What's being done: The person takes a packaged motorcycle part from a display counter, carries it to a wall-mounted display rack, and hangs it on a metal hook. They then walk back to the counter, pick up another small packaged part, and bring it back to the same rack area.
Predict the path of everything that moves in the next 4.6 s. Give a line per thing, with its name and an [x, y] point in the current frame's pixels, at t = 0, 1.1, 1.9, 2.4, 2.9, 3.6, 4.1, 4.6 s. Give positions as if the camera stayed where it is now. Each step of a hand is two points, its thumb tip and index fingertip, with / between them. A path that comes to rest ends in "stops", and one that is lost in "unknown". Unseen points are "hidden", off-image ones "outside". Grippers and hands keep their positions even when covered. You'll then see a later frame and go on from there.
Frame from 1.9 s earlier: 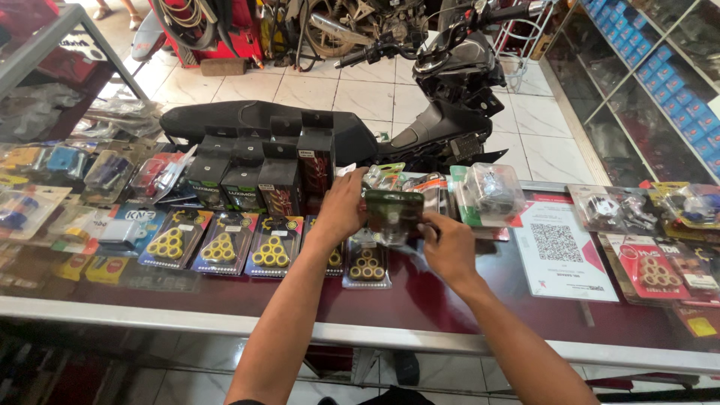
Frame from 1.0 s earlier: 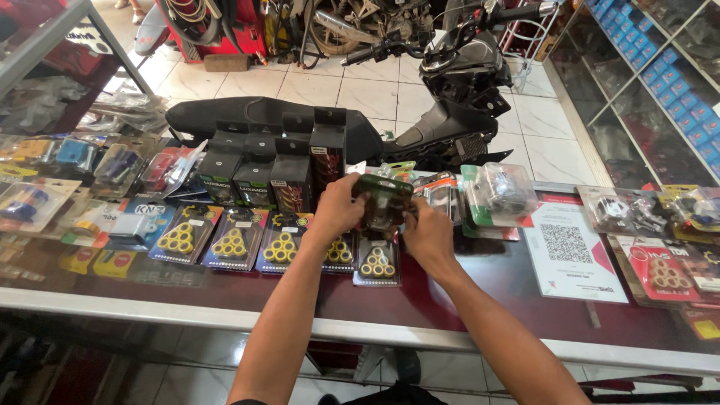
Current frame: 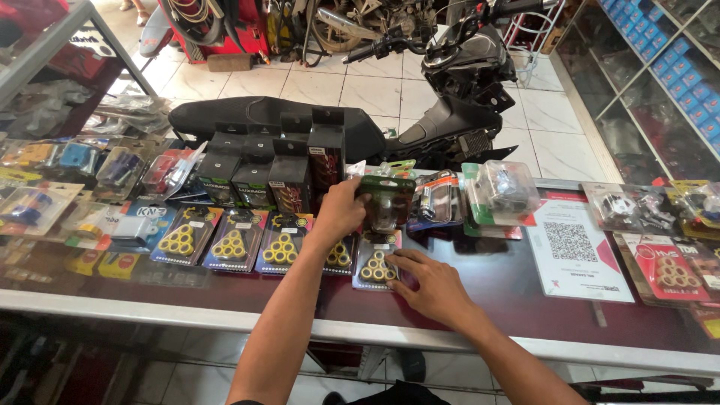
green blister-packed part: [385, 206] [392, 202] [390, 197] [394, 194] [394, 194] [394, 194] hidden hidden
left hand: [366, 195]/[366, 187] [362, 216]/[368, 176] [365, 217]/[361, 186] [362, 218]/[357, 187] [396, 271]/[393, 233] [661, 397]/[690, 370] outside outside
right hand: [390, 286]/[388, 258] [417, 188]/[417, 186] [414, 183]/[410, 172] [426, 199]/[436, 175] [421, 275]/[430, 244] outside/[718, 396] outside outside

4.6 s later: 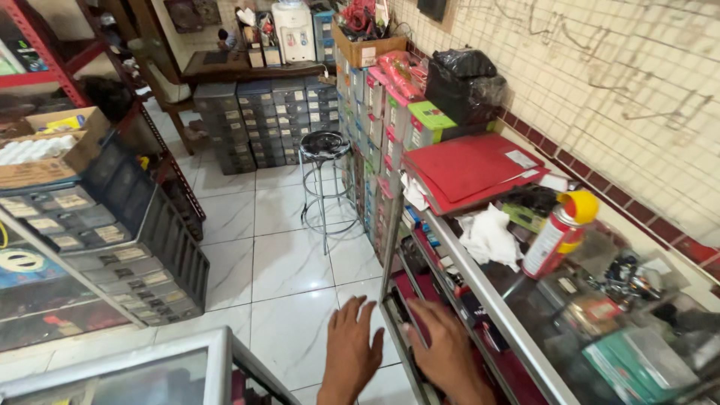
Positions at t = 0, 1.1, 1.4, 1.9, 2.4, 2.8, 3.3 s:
left hand: [379, 330]/[371, 302] [374, 140]/[374, 121] [396, 114]/[400, 93] [415, 41]/[417, 23] outside outside outside
right hand: [408, 325]/[411, 299] [383, 130]/[389, 114] [397, 104]/[406, 93] [414, 53]/[426, 41] outside outside outside

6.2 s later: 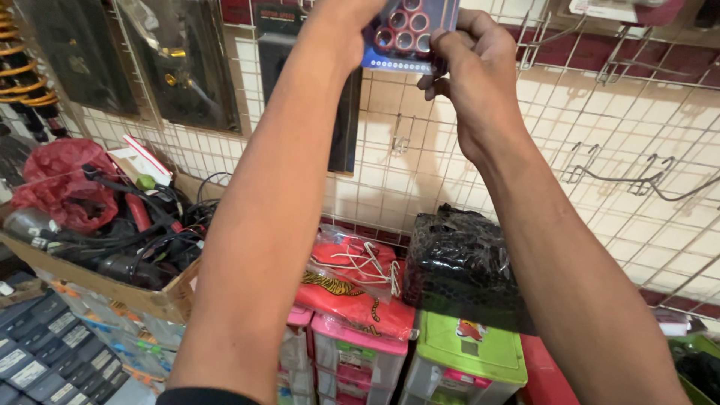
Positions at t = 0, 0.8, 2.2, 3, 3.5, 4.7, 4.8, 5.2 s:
blister pack of red roller weights: [412, 19] [404, 17] [361, 59] [359, 178] [365, 177] [365, 212] [364, 216] [367, 221]
right hand: [439, 34]/[430, 24] [456, 19]/[438, 19] [389, 47]/[401, 48] [402, 22]/[401, 29] [396, 24]/[399, 22] [397, 22]/[401, 26] [399, 23]/[399, 28] [406, 54]/[406, 37]

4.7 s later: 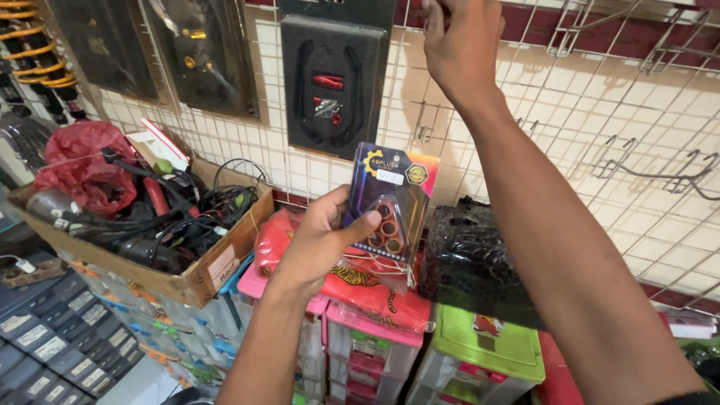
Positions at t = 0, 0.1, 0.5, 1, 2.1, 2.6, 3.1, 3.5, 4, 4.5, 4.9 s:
blister pack of red roller weights: [390, 202] [389, 207] [391, 211] [400, 222] [436, 221] [449, 228] [439, 240] [434, 248] [418, 235] [364, 298] outside
left hand: [379, 216]/[382, 198] [377, 219]/[381, 202] [379, 225]/[383, 207] [396, 240]/[392, 217] [429, 239]/[425, 224] [441, 246]/[432, 239] [430, 259]/[422, 246] [426, 265]/[420, 249] [411, 253]/[409, 230] [366, 317]/[353, 295] outside
right hand: [430, 2]/[433, 6] [432, 3]/[431, 8] [438, 36]/[438, 18] [450, 160]/[438, 150] [427, 13]/[429, 11] unknown

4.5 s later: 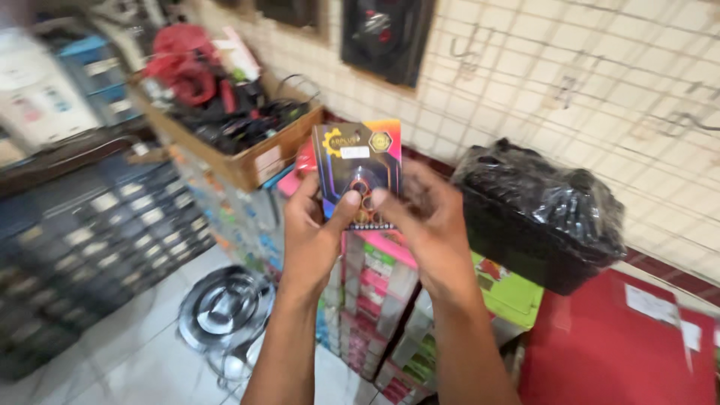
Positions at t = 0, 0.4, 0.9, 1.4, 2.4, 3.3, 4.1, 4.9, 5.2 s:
blister pack of red roller weights: [359, 175] [313, 347] outside hidden hidden hidden hidden hidden hidden
left hand: [357, 192]/[353, 175] [313, 349]/[303, 340] outside unknown
right hand: [380, 191]/[383, 168] [333, 343]/[326, 331] outside unknown

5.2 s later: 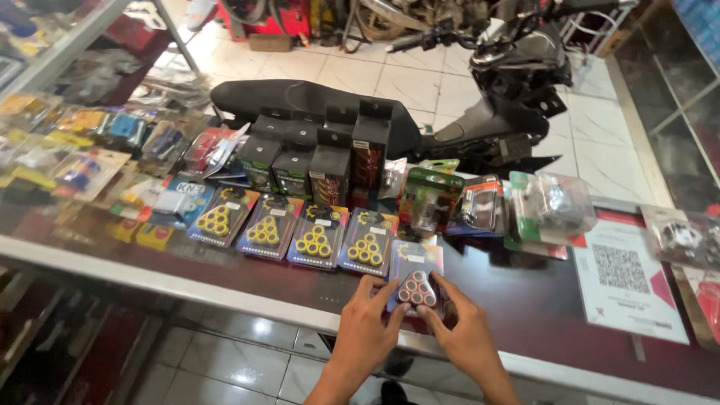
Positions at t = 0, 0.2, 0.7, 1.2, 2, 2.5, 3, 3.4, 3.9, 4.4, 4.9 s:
blister pack of red roller weights: [416, 277] [412, 264] [411, 255] [413, 250] [422, 254] hidden hidden hidden hidden hidden hidden
left hand: [405, 304]/[397, 278] [401, 290]/[394, 269] [385, 282]/[384, 255] [370, 278]/[381, 256] [457, 342]/[471, 320] outside outside outside unknown
right hand: [420, 307]/[434, 269] [414, 293]/[427, 267] [414, 282]/[429, 262] [417, 278]/[433, 258] [475, 342]/[501, 322] outside outside outside unknown

